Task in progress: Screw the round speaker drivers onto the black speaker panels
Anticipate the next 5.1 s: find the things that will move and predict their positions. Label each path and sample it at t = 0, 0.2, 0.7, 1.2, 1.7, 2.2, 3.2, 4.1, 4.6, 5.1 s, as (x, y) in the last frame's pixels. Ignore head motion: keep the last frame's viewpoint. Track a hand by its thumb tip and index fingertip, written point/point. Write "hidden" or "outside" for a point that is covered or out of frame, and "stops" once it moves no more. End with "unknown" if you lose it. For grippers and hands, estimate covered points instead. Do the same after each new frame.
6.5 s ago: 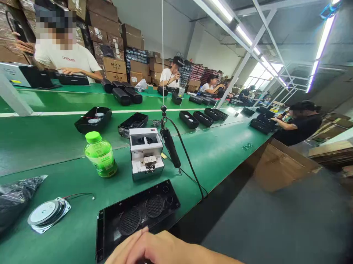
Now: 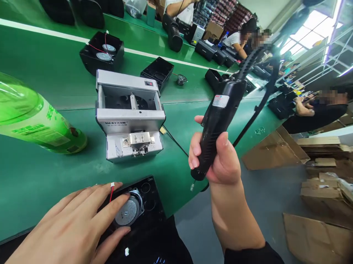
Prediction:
black electric screwdriver: (217, 126) (214, 125) (216, 126) (228, 125) hidden hidden hidden hidden (178, 190) (175, 187)
round silver speaker driver: hidden (126, 212) (127, 211) (128, 210) (130, 209) (129, 208) (132, 208) (133, 208) (133, 205) (134, 204)
right hand: (216, 130)/(195, 120) (210, 133)/(192, 121) (209, 140)/(192, 124) (245, 125)/(203, 121) unknown

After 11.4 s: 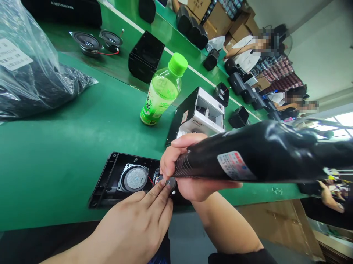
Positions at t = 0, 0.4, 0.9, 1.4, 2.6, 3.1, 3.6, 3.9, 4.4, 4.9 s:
black electric screwdriver: (232, 155) (331, 179) (334, 130) hidden (204, 226) (195, 263) (319, 234) (321, 135) (308, 155) (256, 142)
round silver speaker driver: (134, 178) (134, 178) (137, 178) (141, 179) (138, 180) (136, 185) (134, 179) (134, 180) (136, 179) (137, 179)

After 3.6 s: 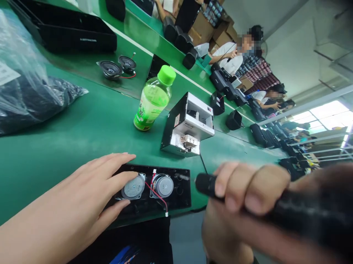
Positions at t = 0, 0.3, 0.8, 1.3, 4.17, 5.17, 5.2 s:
black electric screwdriver: (287, 209) (284, 131) (278, 147) (235, 141) hidden (203, 211) (203, 214)
left hand: (119, 192)/(133, 179) (117, 191)/(131, 176) (118, 190)/(132, 177) (132, 187)/(137, 180) (124, 190)/(136, 179) (125, 197)/(137, 183) (125, 197)/(137, 183)

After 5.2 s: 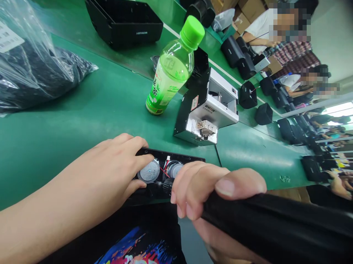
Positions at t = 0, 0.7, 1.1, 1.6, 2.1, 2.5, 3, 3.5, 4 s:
black electric screwdriver: hidden hidden hidden outside hidden (267, 117) (247, 120) (251, 116) hidden
round silver speaker driver: (149, 171) (148, 170) (155, 173) (168, 172) stops
black speaker panel: (157, 177) (157, 177) (157, 177) (157, 177) (175, 177) stops
left hand: (137, 180)/(149, 168) (136, 179)/(147, 167) (141, 177)/(155, 166) (152, 192)/(158, 141) (149, 196)/(155, 142) (157, 200)/(157, 141) (158, 198)/(158, 143) (154, 193)/(158, 144) (144, 189)/(150, 143)

